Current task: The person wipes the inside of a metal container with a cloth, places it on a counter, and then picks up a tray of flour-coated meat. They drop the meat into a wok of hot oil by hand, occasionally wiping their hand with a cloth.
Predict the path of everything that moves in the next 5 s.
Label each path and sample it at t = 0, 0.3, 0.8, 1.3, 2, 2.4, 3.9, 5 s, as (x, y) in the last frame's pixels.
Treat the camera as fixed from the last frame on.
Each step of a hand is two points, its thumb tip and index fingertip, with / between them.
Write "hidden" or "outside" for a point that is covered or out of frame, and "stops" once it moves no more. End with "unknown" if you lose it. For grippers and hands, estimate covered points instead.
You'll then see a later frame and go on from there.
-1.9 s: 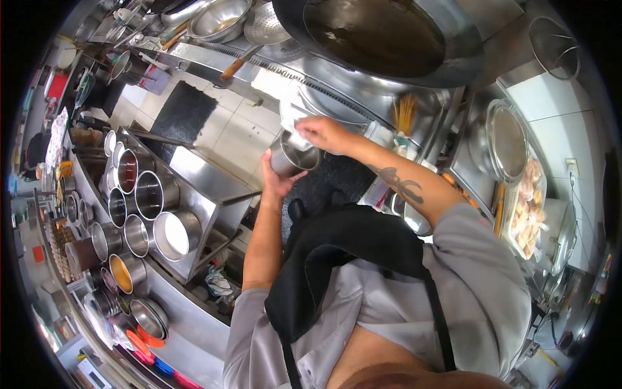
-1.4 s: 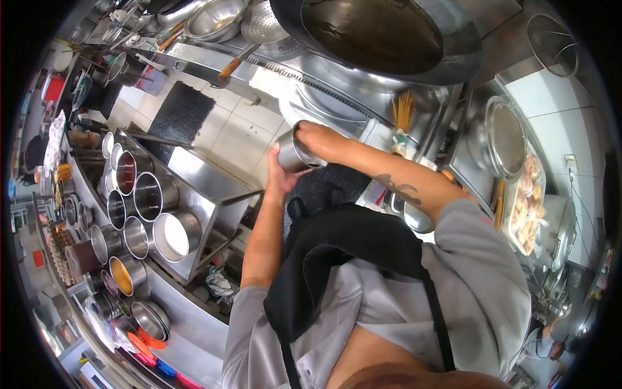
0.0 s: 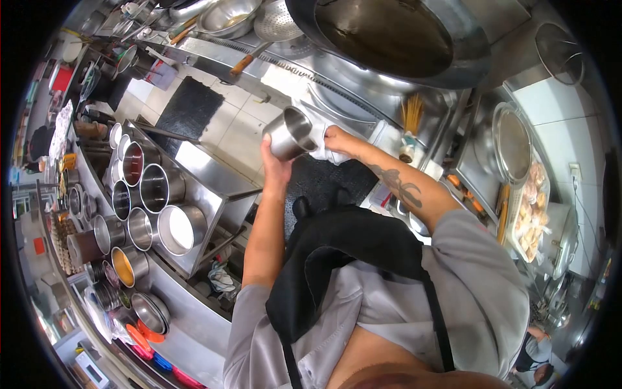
small steel container: (290, 134) (297, 143) (298, 145) (300, 158) (170, 247) (147, 277) (88, 248) (107, 159)
white cloth: (324, 137) (305, 111) (333, 145) (320, 126) (329, 135) stops
left hand: (264, 135)/(280, 125) (274, 138)/(289, 135) (279, 141)/(293, 136) (281, 148)/(297, 147) (161, 272)/(168, 248) (145, 283)/(143, 273) (98, 260)/(100, 260) (104, 166)/(104, 169)
right hand: (314, 141)/(308, 140) (315, 131)/(308, 119) (322, 153)/(310, 149) (313, 131)/(310, 128) (346, 166)/(342, 157) (320, 182)/(319, 176) (312, 198)/(314, 193) (303, 233)/(311, 228)

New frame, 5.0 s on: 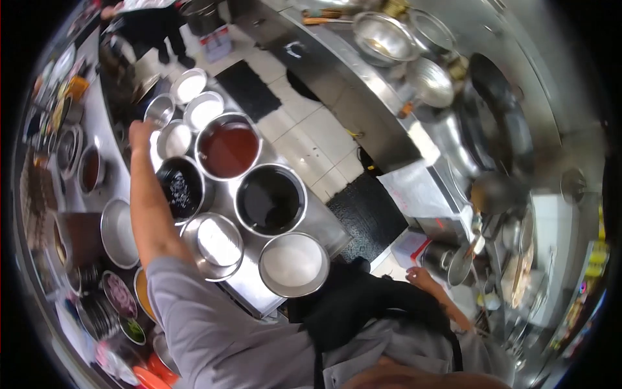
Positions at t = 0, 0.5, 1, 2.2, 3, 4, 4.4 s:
metal tray of floured meat: hidden outside outside outside (251, 212) (276, 231) (280, 240)
left hand: (152, 120)/(145, 124) (286, 163)/(258, 140) (356, 309)/(340, 297) (267, 322)/(252, 310) (236, 287)/(229, 279) (271, 311)/(267, 302) (275, 323)/(271, 313)
right hand: (406, 277)/(408, 273) (414, 274)/(413, 271) (434, 260)/(433, 258) (424, 273)/(424, 273) (354, 208)/(352, 207) (350, 216)/(343, 216) (361, 228)/(353, 229)

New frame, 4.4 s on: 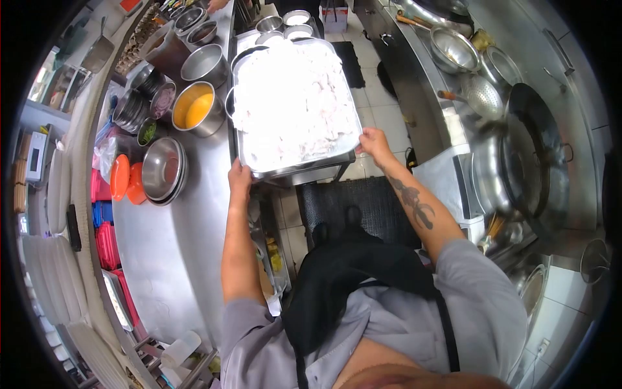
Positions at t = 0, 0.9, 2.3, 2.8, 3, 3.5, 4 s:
handful of floured meat: hidden (291, 67) (462, 63) (531, 202) (540, 191) stops
left hand: (246, 167)/(251, 159) (245, 198)/(230, 191) (258, 221)/(251, 205) (345, 217)/(340, 198) (335, 221)/(329, 200) (274, 225)/(266, 198) (243, 245)/(233, 225)
right hand: (360, 137)/(354, 136) (302, 77)/(279, 55) (472, 72)/(471, 54) (537, 201)/(538, 192) (578, 174)/(584, 166) (409, 62)/(398, 18) (275, 120)/(260, 89)

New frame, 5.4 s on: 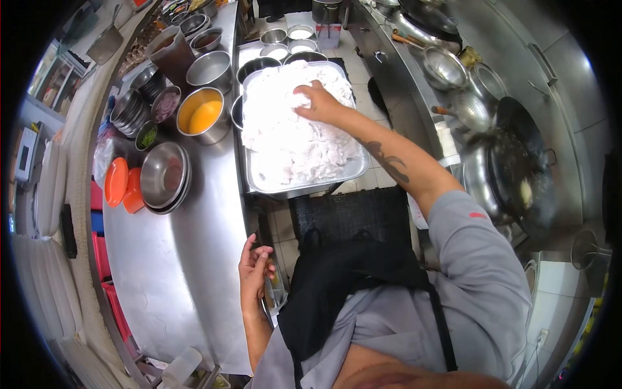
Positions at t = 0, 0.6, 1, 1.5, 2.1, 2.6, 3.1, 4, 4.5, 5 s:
handful of floured meat: (300, 101) (344, 57) (529, 132) (520, 188) hidden hidden hidden hidden hidden hidden
handful of floured meat: hidden hidden hidden hidden hidden (271, 111) (285, 86) (320, 51) (532, 127) (522, 182)
left hand: (266, 252)/(253, 236) (274, 246)/(262, 229) (320, 215)/(311, 194) (364, 217)/(352, 194) (297, 232)/(280, 207) (260, 257)/(243, 237) (262, 250)/(247, 229) (282, 233)/(268, 210) (318, 216)/(309, 191) (378, 220)/(365, 193)
right hand: (301, 109)/(295, 95) (339, 58)/(336, 47) (531, 127)/(534, 119) (538, 178)/(542, 174) (374, 98)/(351, 56) (276, 128)/(266, 109) (283, 97)/(278, 81) (323, 38)/(320, 40) (544, 123)/(537, 114) (535, 173)/(537, 170)

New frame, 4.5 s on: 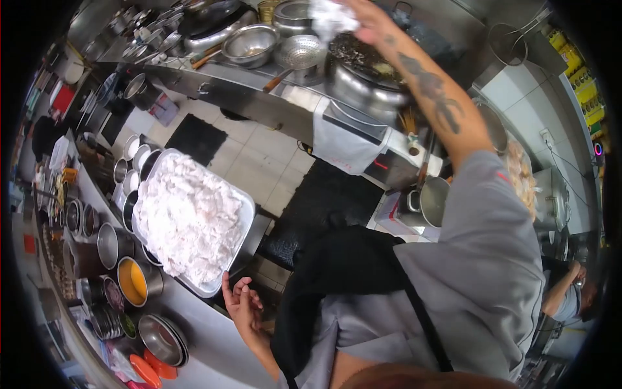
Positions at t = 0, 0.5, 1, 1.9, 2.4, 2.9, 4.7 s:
handful of floured meat: (331, 18) (393, 57) hidden hidden hidden hidden hidden
handful of floured meat: hidden hidden hidden (181, 246) (160, 225) (163, 216) hidden
left hand: (246, 286)/(227, 274) (283, 248)/(258, 236) unknown
right hand: (337, 0)/(325, 1) (397, 38)/(396, 33) unknown

